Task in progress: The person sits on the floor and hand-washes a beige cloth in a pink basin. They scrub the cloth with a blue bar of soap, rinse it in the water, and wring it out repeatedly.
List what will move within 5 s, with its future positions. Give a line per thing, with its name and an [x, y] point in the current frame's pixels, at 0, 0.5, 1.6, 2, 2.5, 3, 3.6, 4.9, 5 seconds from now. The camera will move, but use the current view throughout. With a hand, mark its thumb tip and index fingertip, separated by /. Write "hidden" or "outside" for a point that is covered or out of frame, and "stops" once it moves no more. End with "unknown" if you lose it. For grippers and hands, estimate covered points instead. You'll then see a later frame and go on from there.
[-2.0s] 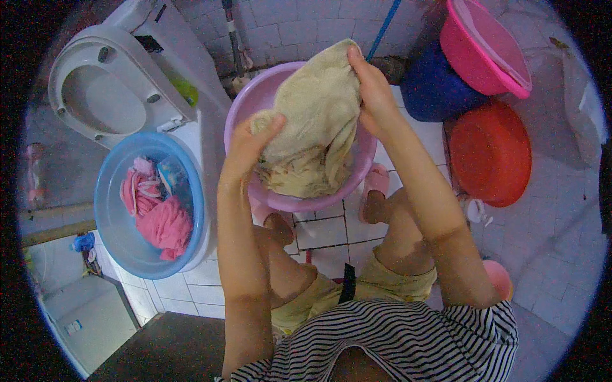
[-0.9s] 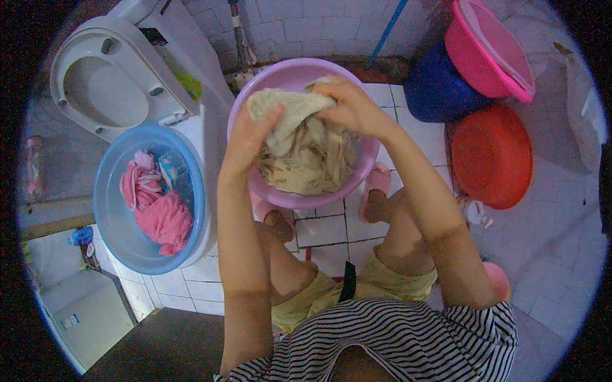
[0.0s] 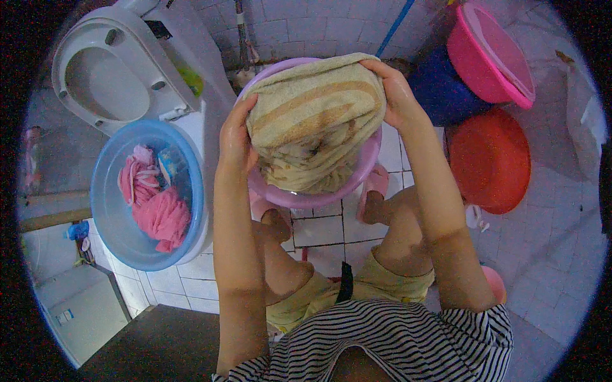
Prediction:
beige cloth: [314, 122] [309, 141] [294, 147] [308, 151] [312, 144] [316, 126] [308, 147] [308, 138] [304, 135]
left hand: [250, 97]/[265, 91] [284, 129]/[285, 111] [303, 115]/[315, 116] [309, 123]/[312, 125] [301, 151]/[298, 122] [256, 108]/[266, 101] [295, 120]/[296, 103] [351, 141]/[328, 100] [350, 141]/[337, 109]
right hand: [364, 61]/[349, 62] [335, 120]/[329, 97] [312, 97]/[316, 106] [319, 94]/[327, 103] [321, 137]/[318, 114] [375, 72]/[360, 66] [300, 117]/[308, 84] [314, 97]/[316, 83] [311, 105]/[319, 80]

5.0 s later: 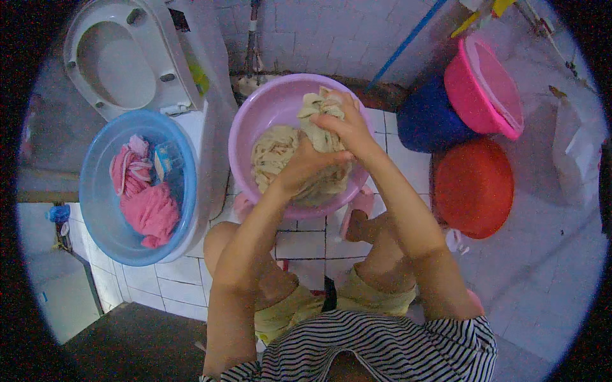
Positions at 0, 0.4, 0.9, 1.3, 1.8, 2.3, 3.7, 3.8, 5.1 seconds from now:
beige cloth: [304, 148] [311, 146] [293, 159] [290, 163] [288, 158] [310, 149] [290, 161] [284, 158] [274, 169]
left hand: [349, 158]/[338, 126] [336, 149]/[347, 140] [355, 163]/[354, 147] [344, 152]/[339, 139] [336, 135]/[306, 104] [342, 175]/[344, 147] [264, 150]/[273, 139] [244, 149]/[253, 135] [252, 153]/[268, 145]
right hand: [315, 120]/[324, 97] [349, 118]/[313, 104] [322, 131]/[328, 124] [316, 123]/[320, 114] [308, 119]/[319, 95] [346, 104]/[336, 83] [302, 129]/[310, 97] [309, 127]/[313, 99] [244, 190]/[236, 181]

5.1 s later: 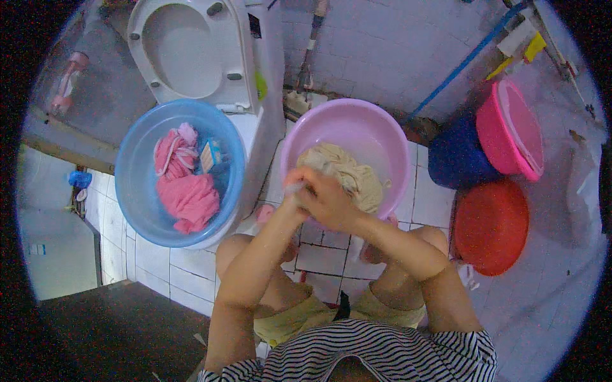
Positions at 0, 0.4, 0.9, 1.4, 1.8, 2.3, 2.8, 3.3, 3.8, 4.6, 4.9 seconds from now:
beige cloth: [344, 177] [309, 186] [307, 185] [311, 184] [314, 186] [319, 199] [319, 199] [329, 187] [386, 184] [335, 183] [353, 176]
blue soap box with white rollers: [213, 156] [213, 156] [213, 156] [213, 156] [217, 151] [333, 140] [356, 162] [352, 168] [328, 178] [316, 155] [336, 133]
left hand: [303, 163]/[317, 159] [279, 151]/[300, 143] [287, 161]/[298, 154] [261, 148]/[254, 127] [218, 164]/[209, 133] [317, 173]/[339, 160] [277, 196]/[281, 196] [250, 190]/[259, 180] [303, 169]/[308, 159] [304, 149]/[317, 137] [304, 148]/[320, 140]
right hand: [298, 194]/[291, 184] [328, 169]/[329, 156] [340, 177]/[342, 161] [345, 178]/[342, 161] [343, 178]/[343, 162] [355, 150]/[336, 152] [368, 150]/[354, 151] [359, 157]/[346, 159] [345, 166]/[324, 168] [313, 178]/[328, 129] [324, 153]/[347, 116]

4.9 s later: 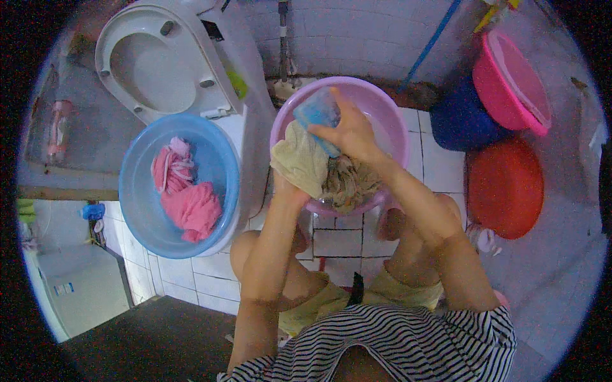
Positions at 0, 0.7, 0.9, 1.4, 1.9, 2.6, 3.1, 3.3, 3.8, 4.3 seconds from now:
beige cloth: [316, 167] [317, 164] [331, 180] [317, 155] [343, 145] [309, 173] [292, 180] [295, 176] [300, 164] [294, 174]
blue soap box with white rollers: [318, 117] [319, 121] [299, 144] [338, 117] [314, 171] [313, 117] [304, 143] [307, 131] [338, 120] [333, 140]
left hand: [289, 138]/[305, 127] [302, 142]/[311, 130] [297, 138]/[307, 127] [291, 136]/[304, 120] [284, 129]/[298, 122] [323, 160]/[321, 148] [326, 158]/[324, 145] [322, 153]/[320, 141] [318, 154]/[320, 137] [316, 151]/[321, 144]
right hand: [309, 140]/[327, 97] [309, 146]/[327, 100] [300, 165]/[314, 114] [331, 114]/[345, 94] [315, 165]/[304, 156] [309, 153]/[321, 105] [308, 167]/[319, 117] [305, 160]/[319, 108] [331, 118]/[345, 98] [337, 122]/[329, 126]

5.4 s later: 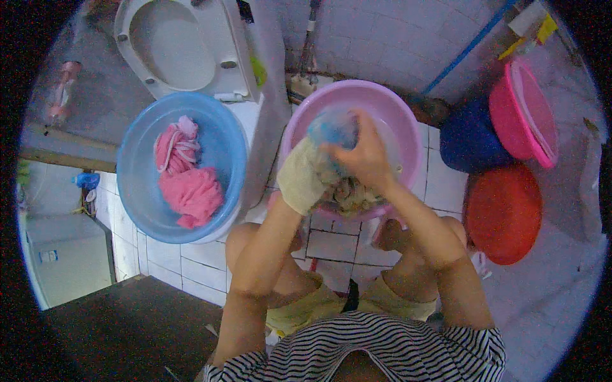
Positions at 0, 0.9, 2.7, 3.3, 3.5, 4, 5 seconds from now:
beige cloth: [314, 180] [319, 173] [324, 167] [324, 163] [325, 164] [327, 165] [327, 169]
blue soap box with white rollers: [333, 136] [346, 144] [366, 143] [377, 127] [384, 127] [374, 135] [363, 142]
left hand: [331, 161]/[333, 147] [339, 152]/[339, 128] [349, 137]/[353, 121] [311, 128]/[326, 118] [326, 128]/[336, 120] [341, 147]/[345, 128] [346, 133]/[354, 128]
right hand: [326, 154]/[354, 114] [337, 154]/[360, 117] [388, 117]/[356, 121] [405, 110]/[376, 105] [410, 113]/[385, 106] [399, 114]/[371, 113] [389, 124]/[357, 133]

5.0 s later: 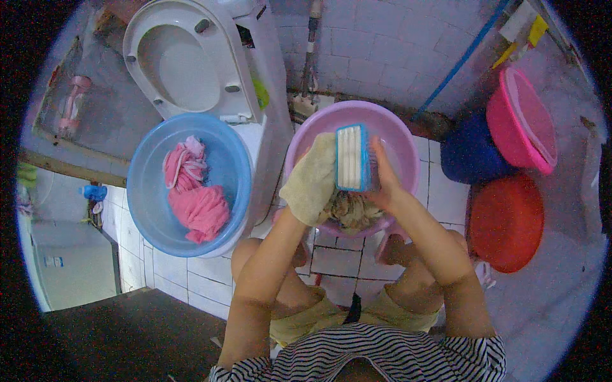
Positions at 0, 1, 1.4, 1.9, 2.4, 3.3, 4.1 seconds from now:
beige cloth: [320, 186] [323, 184] [313, 184] [305, 190] [308, 197] [301, 185] [303, 175]
blue soap box with white rollers: [355, 159] [382, 135] [358, 166] [338, 185] [336, 184] [341, 184] [367, 202]
left hand: [336, 152]/[345, 146] [298, 151]/[322, 143] [300, 147]/[321, 143] [314, 158]/[330, 155] [327, 169]/[337, 164] [303, 156]/[316, 150] [256, 149]/[273, 137]
right hand: [379, 139]/[350, 150] [406, 120]/[374, 116] [382, 141]/[352, 147] [359, 159]/[329, 167] [352, 158]/[331, 164] [366, 157]/[341, 164] [368, 182]/[356, 189]

